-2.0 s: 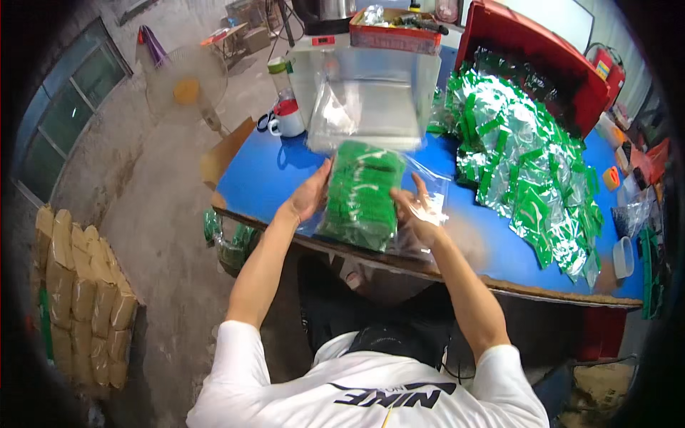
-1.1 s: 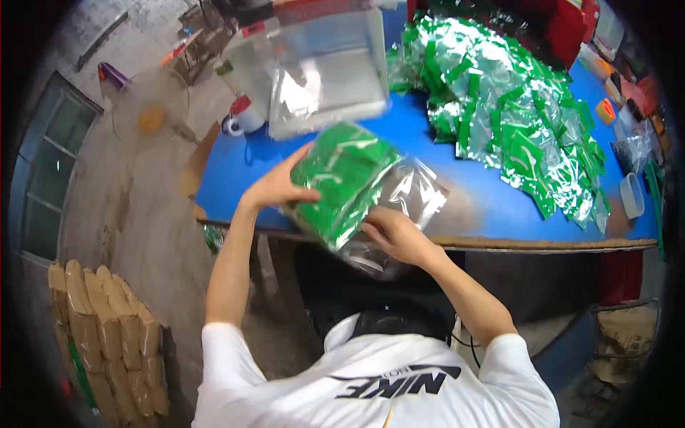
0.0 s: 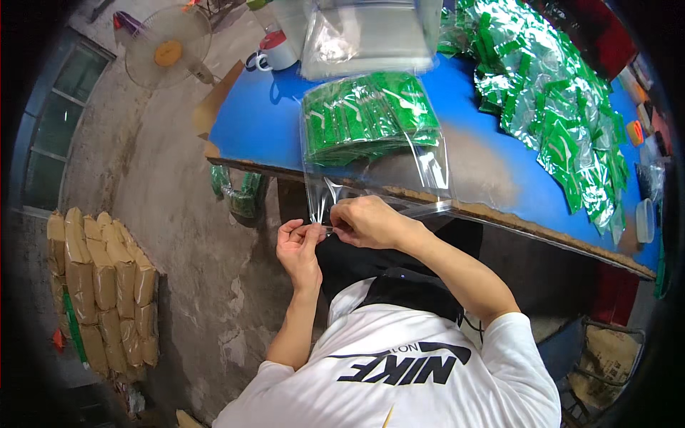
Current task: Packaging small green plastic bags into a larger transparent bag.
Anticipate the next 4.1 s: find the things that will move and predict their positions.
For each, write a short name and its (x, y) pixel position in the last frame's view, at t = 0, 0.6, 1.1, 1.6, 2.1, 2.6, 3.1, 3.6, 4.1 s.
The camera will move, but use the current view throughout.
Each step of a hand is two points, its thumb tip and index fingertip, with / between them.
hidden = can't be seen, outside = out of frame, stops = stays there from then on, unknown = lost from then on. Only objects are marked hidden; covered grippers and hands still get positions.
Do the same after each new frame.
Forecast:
clear bag filled with green pouches: (371, 131) (370, 127) (372, 123) (375, 122) (376, 120) (380, 113) (379, 113) (378, 118) (375, 117)
left hand: (313, 225)/(298, 218) (328, 106)/(316, 90) (328, 101)/(322, 96) (333, 99)/(325, 92) (330, 95)/(323, 93) (334, 95)/(321, 94) (330, 91)/(320, 95) (342, 95)/(313, 102) (334, 98)/(341, 96)
right hand: (342, 232)/(343, 225) (345, 198)/(340, 178) (343, 170)/(338, 160) (373, 158)/(371, 152) (346, 161)/(346, 155) (367, 155)/(372, 147) (369, 149)/(363, 153) (379, 147)/(374, 152) (373, 142)/(373, 141)

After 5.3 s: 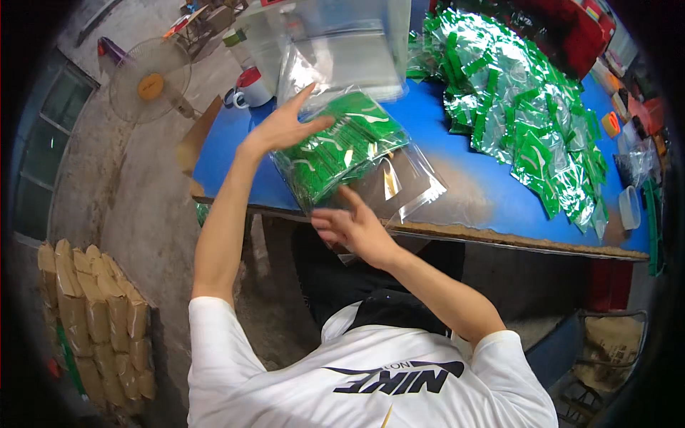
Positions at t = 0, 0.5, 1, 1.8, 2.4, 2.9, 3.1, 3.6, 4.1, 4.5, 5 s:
clear bag filled with green pouches: (345, 148) (349, 146) (341, 152) (350, 154) (364, 158) (366, 158) (372, 154) (371, 156) (364, 155) (371, 108) (379, 142)
thin clear peel-off strip: hidden hidden hidden (349, 240) (365, 242) (382, 251) (502, 259) hidden hidden hidden hidden
left hand: (329, 128)/(312, 97) (314, 146)/(308, 107) (288, 225)/(278, 220) (308, 130)/(285, 114) (346, 138)/(314, 114) (345, 142)/(316, 116) (349, 141)/(322, 112) (279, 184)/(281, 176) (304, 215)/(306, 211) (242, 66)/(249, 62) (264, 97)/(273, 94)
right hand: (333, 211)/(336, 192) (365, 279)/(356, 267) (305, 224)/(298, 217) (331, 284)/(336, 279) (373, 261)/(371, 247) (385, 284)/(389, 279) (529, 312)/(529, 312) (458, 216)/(453, 204) (449, 195)/(445, 189) (485, 45)/(482, 39) (467, 86)/(464, 85)

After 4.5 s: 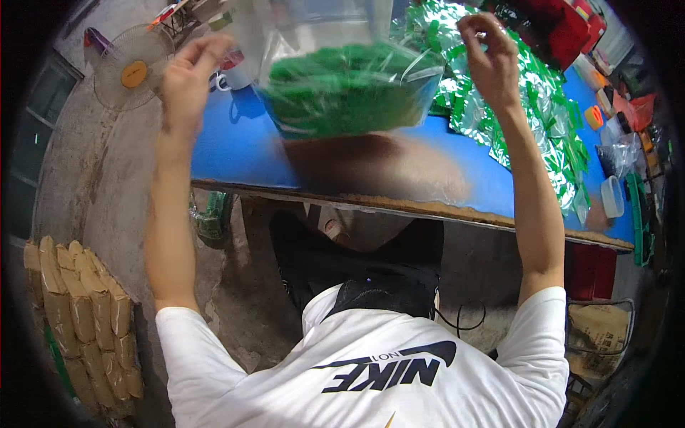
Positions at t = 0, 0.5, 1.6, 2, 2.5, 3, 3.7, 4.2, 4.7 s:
clear bag filled with green pouches: (348, 86) (355, 119) (373, 119) (378, 121) (373, 122) (379, 118) (373, 117) (368, 85) (357, 96)
left hand: (226, 45)/(233, 41) (245, 74)/(255, 72) (337, 154)/(322, 115) (348, 157)/(332, 121) (347, 155)/(329, 117) (346, 152)/(334, 124) (298, 83)/(298, 72) (236, 51)/(243, 48) (258, 46)/(264, 53)
right hand: (459, 26)/(457, 21) (441, 64)/(439, 64) (470, 22)/(467, 7) (373, 109)/(388, 102) (397, 123)/(402, 115) (411, 37)/(440, 55) (446, 65)/(438, 63) (494, 36)/(480, 40) (447, 28)/(439, 38)

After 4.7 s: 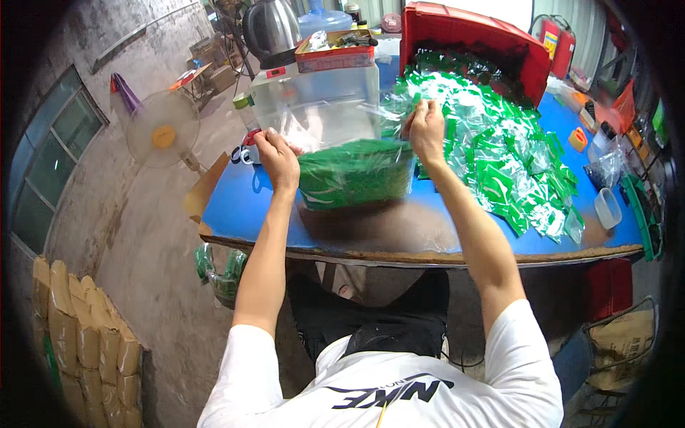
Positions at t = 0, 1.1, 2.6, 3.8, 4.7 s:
clear bag filled with green pouches: (355, 169) (337, 227) (229, 279) stops
left hand: (274, 130)/(279, 135) (295, 205)/(275, 198) (224, 292)/(246, 291) (363, 274)/(371, 273) (340, 277)/(337, 260)
right hand: (419, 99)/(415, 110) (368, 190)/(381, 176) (444, 248)/(448, 234) (385, 243)/(396, 199) (401, 246)/(393, 229)

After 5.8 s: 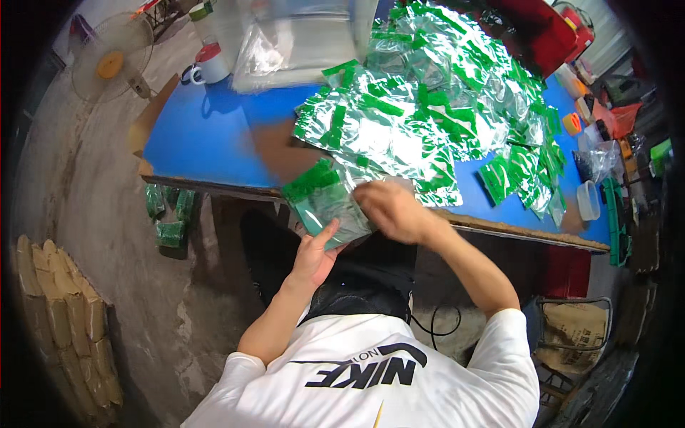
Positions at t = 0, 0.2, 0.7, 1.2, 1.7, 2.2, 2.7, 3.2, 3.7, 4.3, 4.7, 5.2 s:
bunch of green and clear pouches: (324, 203) (314, 206) (330, 220) (326, 208) (313, 207) (305, 225) (300, 220) (331, 211) (329, 202) (309, 189) (271, 201) (290, 225)
small green and clear pouch: hidden hidden hidden hidden hidden (384, 177) (384, 207) (383, 195) (355, 199) (363, 221) (428, 230) hidden
left hand: (333, 222)/(337, 211) (323, 225)/(324, 211) (328, 233)/(331, 219) (324, 225)/(327, 211) (314, 228)/(315, 212) (312, 251)/(321, 219) (299, 247)/(310, 214) (318, 244)/(318, 205) (325, 238)/(323, 210) (297, 210)/(303, 196) (256, 223)/(263, 215) (292, 252)/(289, 229)
right hand: (367, 202)/(358, 179) (371, 185)/(377, 141) (380, 211)/(393, 169) (373, 215)/(371, 176) (370, 184)/(381, 148) (394, 195)/(399, 182) (400, 183)/(404, 168) (372, 177)/(365, 176) (382, 208)/(387, 200) (402, 227)/(394, 221) (432, 234)/(426, 233) (405, 268)/(399, 249)

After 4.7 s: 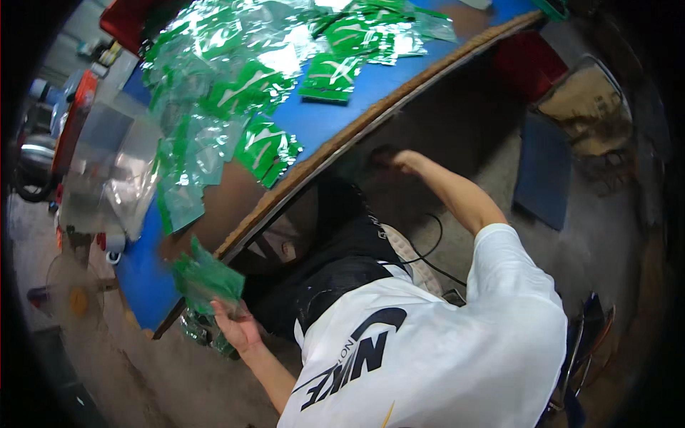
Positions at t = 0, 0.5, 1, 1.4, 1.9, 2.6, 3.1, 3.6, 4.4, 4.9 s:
bunch of green and clear pouches: (208, 279) (234, 280) (282, 282) (204, 284) (220, 270) (220, 269) (221, 271) (220, 276) (222, 292) (227, 286)
small green pouch with white marking: (268, 151) (268, 151) (256, 219) hidden hidden hidden hidden hidden hidden hidden
left hand: (211, 303)/(214, 291) (249, 298)/(238, 283) (270, 287)/(264, 272) (226, 306)/(213, 289) (231, 281)/(228, 267) (237, 282)/(230, 268) (242, 286)/(235, 272) (239, 288)/(232, 274) (239, 309)/(230, 295) (240, 304)/(232, 289)
right hand: (364, 164)/(361, 167) (329, 236)/(318, 221) (285, 235)/(276, 227) (236, 174)/(223, 156) (230, 239)/(211, 229) (238, 237)/(215, 226) (232, 251)/(213, 237) (225, 239)/(201, 241) (220, 252)/(195, 230) (223, 255)/(205, 226)

